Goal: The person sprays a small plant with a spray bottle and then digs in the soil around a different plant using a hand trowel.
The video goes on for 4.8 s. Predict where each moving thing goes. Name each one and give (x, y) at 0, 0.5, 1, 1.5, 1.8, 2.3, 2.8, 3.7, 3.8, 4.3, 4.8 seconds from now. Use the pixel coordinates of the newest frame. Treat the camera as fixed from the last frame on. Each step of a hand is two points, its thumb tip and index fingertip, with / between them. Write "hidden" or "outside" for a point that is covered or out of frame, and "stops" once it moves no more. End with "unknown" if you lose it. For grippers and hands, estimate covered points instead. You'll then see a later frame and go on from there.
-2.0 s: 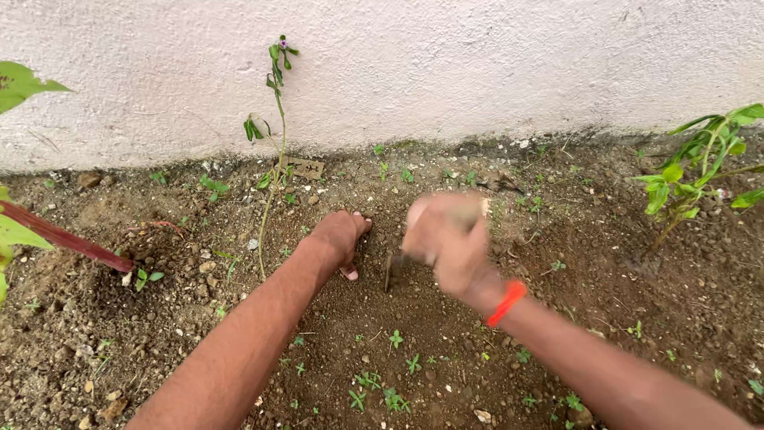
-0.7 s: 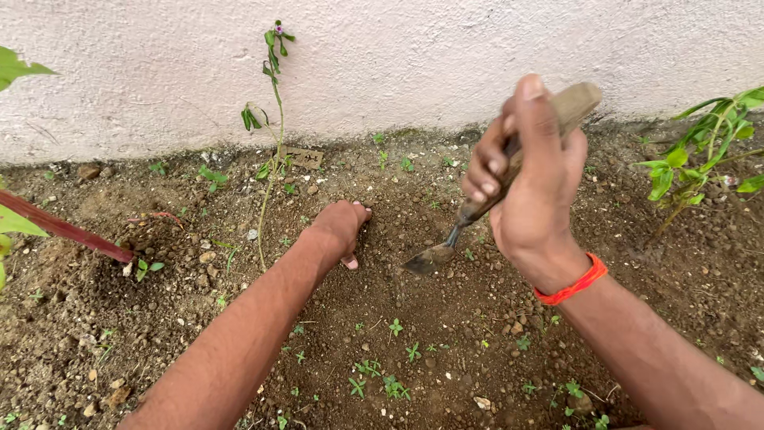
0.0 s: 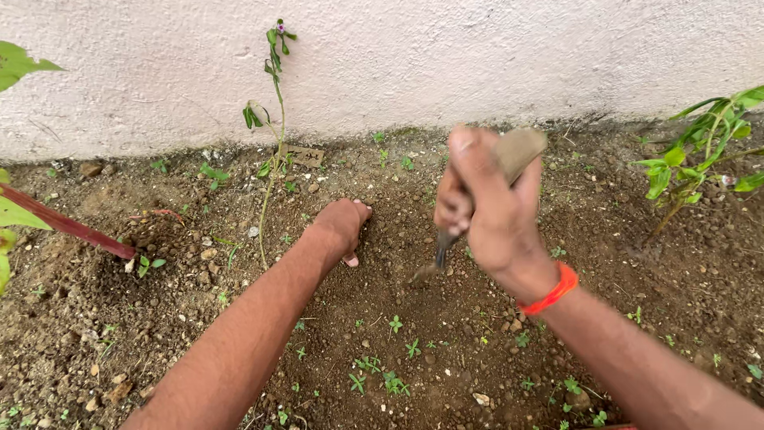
hand trowel with wooden handle: (472, 209) (461, 210) (471, 220) (463, 211) (457, 226) (476, 240) (457, 255) (487, 200) (474, 227) (495, 240) (495, 238)
left hand: (351, 240)/(362, 230) (352, 245)/(360, 231) (350, 244)/(357, 232) (350, 248)/(357, 233) (350, 249)/(357, 231) (351, 256)/(355, 232) (353, 246)/(357, 232) stops
right hand: (460, 152)/(468, 206) (448, 144)/(461, 196) (453, 171)/(464, 211) (451, 156)/(454, 205) (437, 191)/(443, 229) (457, 205)/(470, 253) (435, 232)/(454, 269) (476, 166)/(495, 204) (451, 194)/(475, 228) (482, 210)/(503, 249) (484, 208)/(501, 246)

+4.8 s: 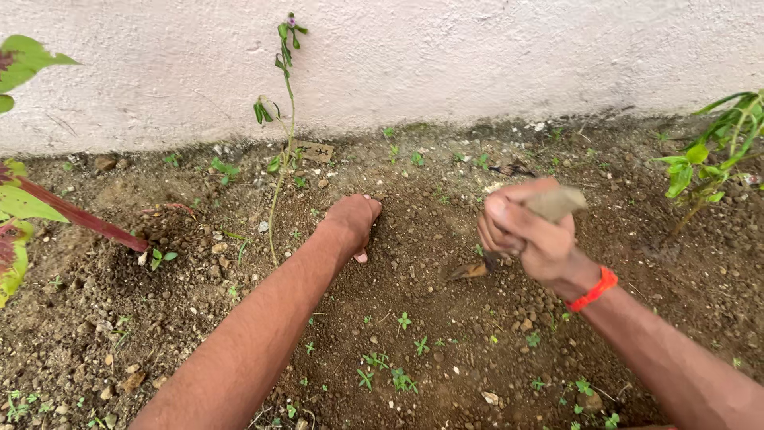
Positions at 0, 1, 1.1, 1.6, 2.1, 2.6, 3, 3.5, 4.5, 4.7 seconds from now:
hand trowel with wooden handle: (511, 236) (524, 195) (525, 178) (453, 141) (349, 139) (351, 138) (360, 136) (385, 134) (406, 147) (407, 146)
left hand: (363, 243)/(367, 229) (359, 248)/(362, 221) (364, 253)/(367, 214) (443, 191)/(434, 170) (358, 165)/(361, 169) (363, 163)/(359, 165) (367, 163)/(368, 166) (376, 161)/(382, 161) (400, 171)/(398, 170) (399, 171)/(400, 172)
right hand: (501, 205)/(517, 244) (519, 140)/(530, 193) (526, 108)/(537, 165) (469, 83)/(472, 90) (423, 252)/(420, 234) (412, 296)/(421, 293) (398, 279)/(409, 252) (425, 320)/(435, 307) (443, 302)/(438, 284) (465, 311)/(466, 309)

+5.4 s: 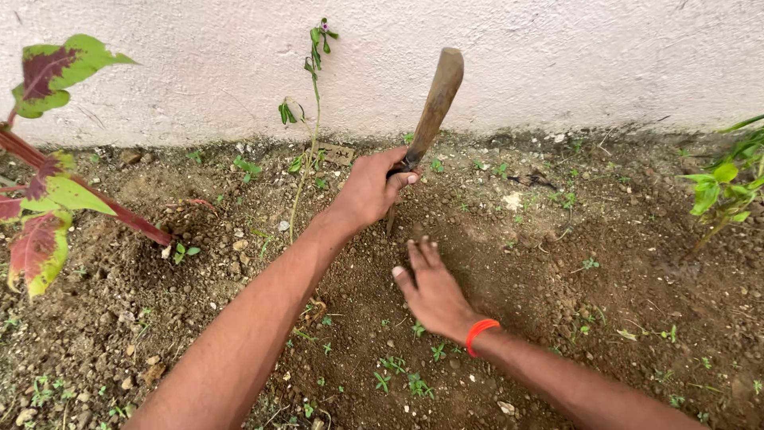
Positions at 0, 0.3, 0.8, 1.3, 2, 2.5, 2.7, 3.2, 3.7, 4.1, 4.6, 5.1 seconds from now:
hand trowel with wooden handle: (420, 143) (418, 146) (392, 151) (525, 192) (495, 197) (499, 193) (497, 198) (501, 194) (504, 195) (515, 190) (486, 201) (483, 205)
left hand: (417, 172)/(408, 178) (417, 176)/(410, 175) (391, 172)/(398, 171) (501, 205)/(501, 220) (389, 226)/(384, 231) (380, 214)/(383, 218) (388, 208)/(393, 223) (378, 216)/(387, 215) (385, 214)/(387, 212) stops
right hand: (398, 269)/(418, 237) (415, 310)/(412, 291) (530, 329)/(523, 313) (524, 138)/(505, 80) (493, 138)/(500, 181) (508, 140)/(494, 168) (497, 158)/(499, 200) (506, 152)/(511, 193) (507, 158)/(510, 198) (517, 152)/(523, 194) (483, 166)/(496, 192) (484, 168)/(489, 213)

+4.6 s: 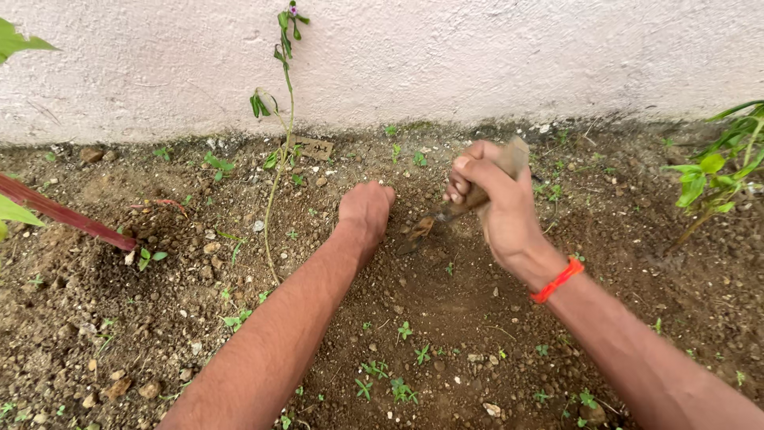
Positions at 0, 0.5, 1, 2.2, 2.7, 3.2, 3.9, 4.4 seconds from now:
hand trowel with wooden handle: (468, 198) (465, 204) (470, 215) (446, 242) (513, 189) (491, 230) (501, 250) (495, 231)
right hand: (465, 162)/(479, 189) (465, 165)/(472, 212) (468, 177)/(472, 214) (435, 221)/(462, 254) (526, 107)/(539, 159) (462, 195)/(484, 223) (478, 207)/(502, 250) (469, 165)/(496, 208)

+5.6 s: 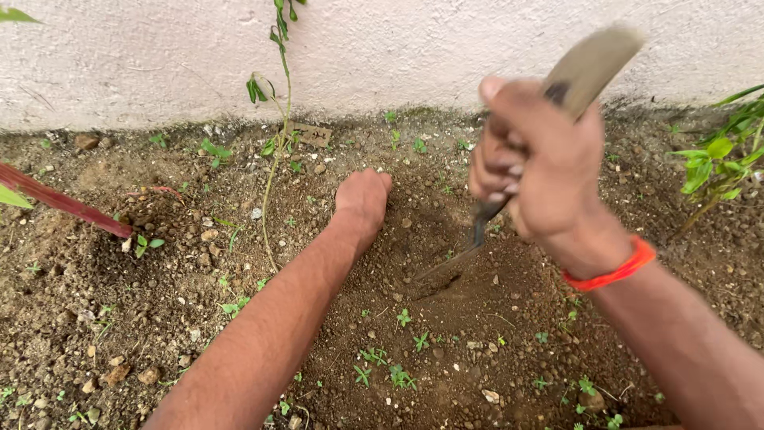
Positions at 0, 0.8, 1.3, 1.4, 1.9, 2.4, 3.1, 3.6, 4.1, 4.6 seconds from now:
hand trowel with wooden handle: (516, 173) (559, 185) (546, 188) (587, 166) (553, 226) (524, 227) (552, 184) (579, 149) (531, 200) (516, 216)
right hand: (504, 95)/(530, 156) (551, 121)/(560, 171) (523, 148)/(532, 193) (533, 147)/(552, 192) (538, 183)/(555, 217) (515, 165)/(524, 186) (539, 146)/(558, 183) (543, 133)/(569, 170) (497, 181)/(527, 207) (489, 200)/(521, 219)

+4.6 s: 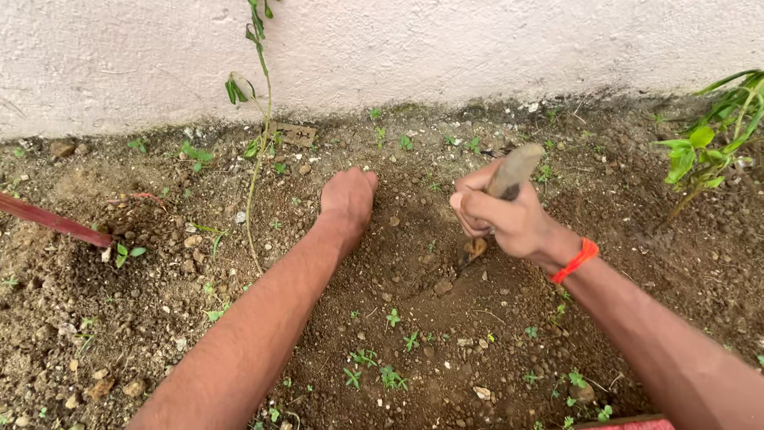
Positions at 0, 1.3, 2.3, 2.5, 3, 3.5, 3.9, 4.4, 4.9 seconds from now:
hand trowel with wooden handle: (494, 215) (486, 181) (568, 116) (500, 197) (489, 197) (490, 182) (490, 194) (514, 163) (539, 157)
right hand: (467, 199)/(500, 217) (454, 166)/(480, 184) (551, 103)/(553, 149) (484, 165)/(490, 201) (471, 176)/(478, 204) (479, 159)/(488, 194) (473, 177)/(482, 206) (507, 136)/(521, 173) (533, 132)/(549, 168)

